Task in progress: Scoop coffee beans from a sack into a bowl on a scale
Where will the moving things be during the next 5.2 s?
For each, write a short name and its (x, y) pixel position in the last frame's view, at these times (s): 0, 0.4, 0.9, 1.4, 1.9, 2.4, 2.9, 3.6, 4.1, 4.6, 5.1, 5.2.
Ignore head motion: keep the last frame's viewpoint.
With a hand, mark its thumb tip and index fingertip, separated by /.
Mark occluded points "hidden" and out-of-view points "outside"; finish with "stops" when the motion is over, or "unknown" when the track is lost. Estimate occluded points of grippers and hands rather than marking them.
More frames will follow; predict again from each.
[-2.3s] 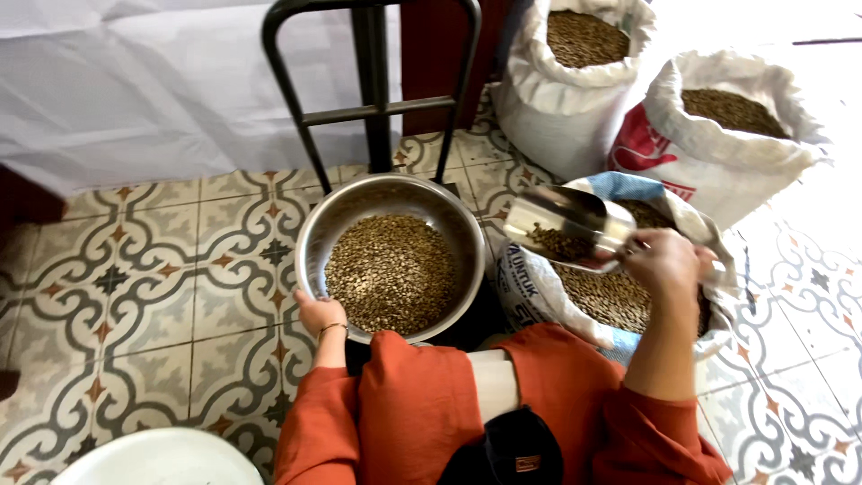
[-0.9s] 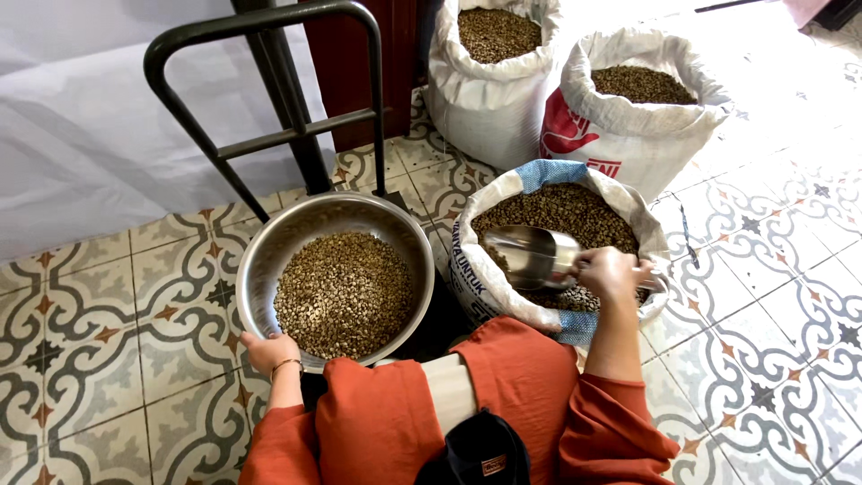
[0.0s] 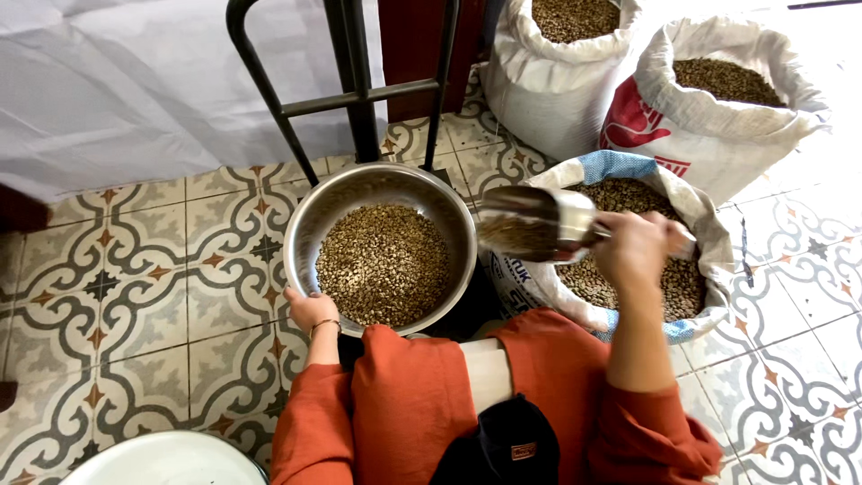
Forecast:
metal scoop: (545, 225) (487, 232) (635, 253) (618, 231) (620, 226) (463, 212) (500, 211) (660, 253) (638, 246) (537, 226) (519, 222) (541, 225)
right hand: (591, 240)/(594, 222) (532, 221)/(528, 217) (667, 284)/(668, 271) (631, 263)/(646, 271) (627, 286)/(635, 275) (495, 221)/(494, 226) (546, 239)/(547, 235) (691, 272)/(703, 280) (662, 279)/(677, 281) (579, 252)/(592, 240) (574, 227)/(580, 232) (597, 236)/(601, 237)

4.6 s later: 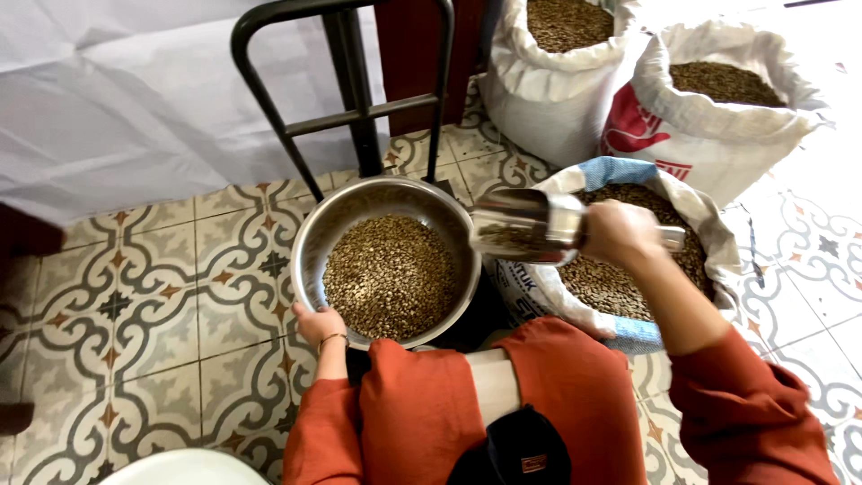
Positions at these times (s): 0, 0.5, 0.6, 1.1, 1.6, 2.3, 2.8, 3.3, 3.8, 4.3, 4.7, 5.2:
metal scoop: (536, 226) (519, 224) (540, 226) (658, 250) (621, 243) (484, 238) (532, 227) (640, 273) (609, 256) (560, 235) (442, 226) (585, 247)
right hand: (579, 250)/(591, 239) (573, 226)/(579, 231) (595, 234)/(600, 236) (702, 277)/(714, 272) (658, 271)/(664, 268) (531, 240)/(537, 237) (581, 264)/(584, 257) (682, 287)/(689, 295) (652, 282)/(649, 282) (600, 262)/(608, 255) (488, 224)/(488, 227) (620, 280)/(635, 272)

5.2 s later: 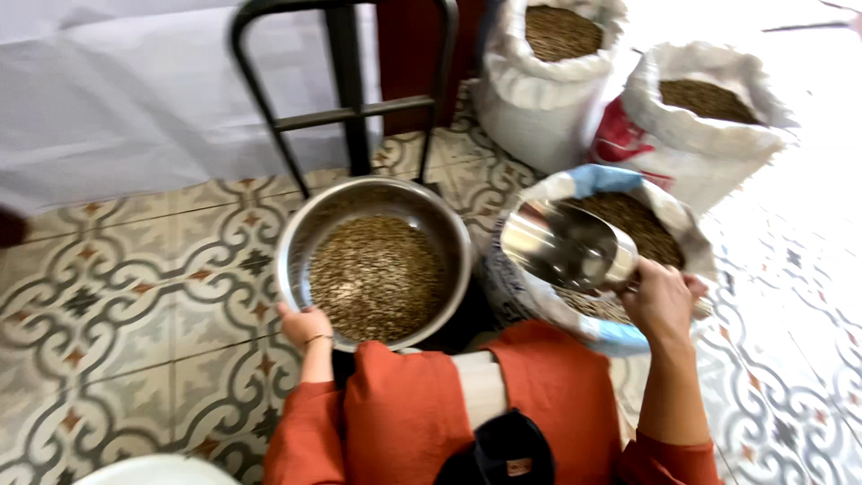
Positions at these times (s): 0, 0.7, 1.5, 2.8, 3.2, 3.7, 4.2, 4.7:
metal scoop: (576, 251) (621, 293) (592, 245) (481, 235) (613, 262) (599, 268) (585, 247) (451, 247)
right hand: (609, 283)/(624, 276) (684, 306)/(670, 305) (651, 260)/(641, 255) (529, 233)/(537, 230) (661, 284)/(660, 280) (630, 290)/(634, 287) (616, 287)/(629, 284) (495, 239)/(496, 241)

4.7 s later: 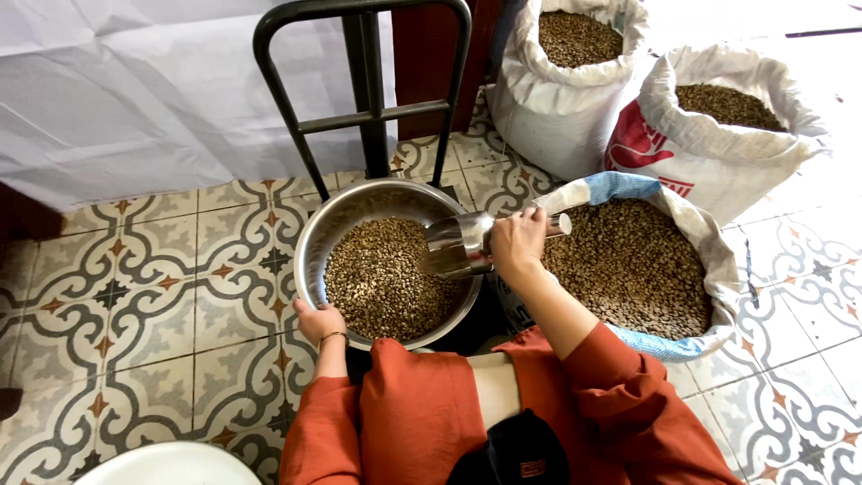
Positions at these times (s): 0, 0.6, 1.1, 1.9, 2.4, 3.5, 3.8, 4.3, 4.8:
metal scoop: (466, 245) (604, 250) (603, 257) (503, 241) (498, 239) (612, 261) (579, 243) (457, 232) (611, 242)
right hand: (510, 238)/(510, 241) (645, 285)/(636, 266) (629, 288)/(630, 292) (554, 242)/(551, 247) (549, 252)/(550, 256) (645, 303)/(639, 290) (622, 282)/(614, 268) (495, 225)/(497, 229) (649, 275)/(644, 251)

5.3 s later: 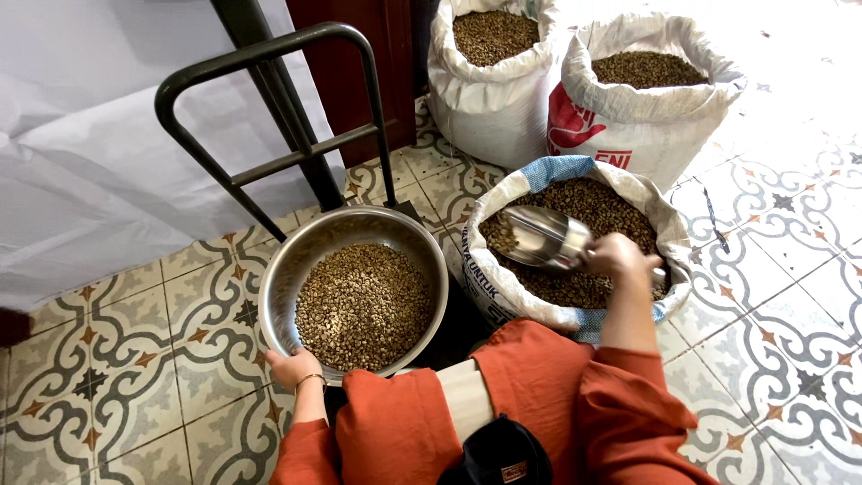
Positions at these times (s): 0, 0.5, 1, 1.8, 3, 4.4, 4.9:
metal scoop: (547, 240) (523, 229) (421, 224) (560, 239) (471, 227) (555, 236) (520, 218)
right hand: (588, 262)/(585, 254) (571, 258)/(566, 253) (455, 212)/(460, 214) (596, 271)/(597, 261) (521, 222)/(521, 216) (588, 280)/(588, 263) (558, 237)/(558, 234)

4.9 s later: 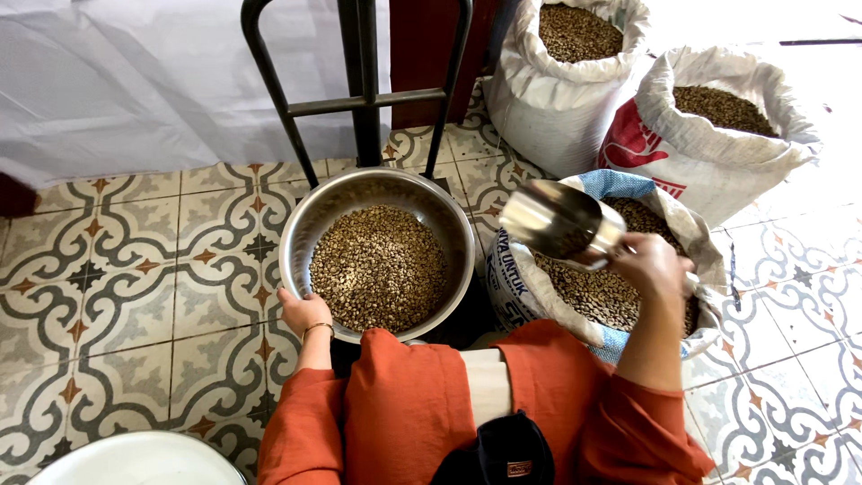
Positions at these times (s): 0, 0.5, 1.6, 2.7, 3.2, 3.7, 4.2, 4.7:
metal scoop: (570, 225) (514, 224) (589, 250) (494, 207) (601, 271) (598, 252) (526, 224) (513, 225)
right hand: (604, 254)/(604, 250) (559, 220)/(566, 229) (610, 293)/(616, 276) (551, 222)/(558, 216) (621, 289)/(655, 306) (626, 284)/(625, 280) (579, 243)/(569, 224) (569, 235)/(567, 229)

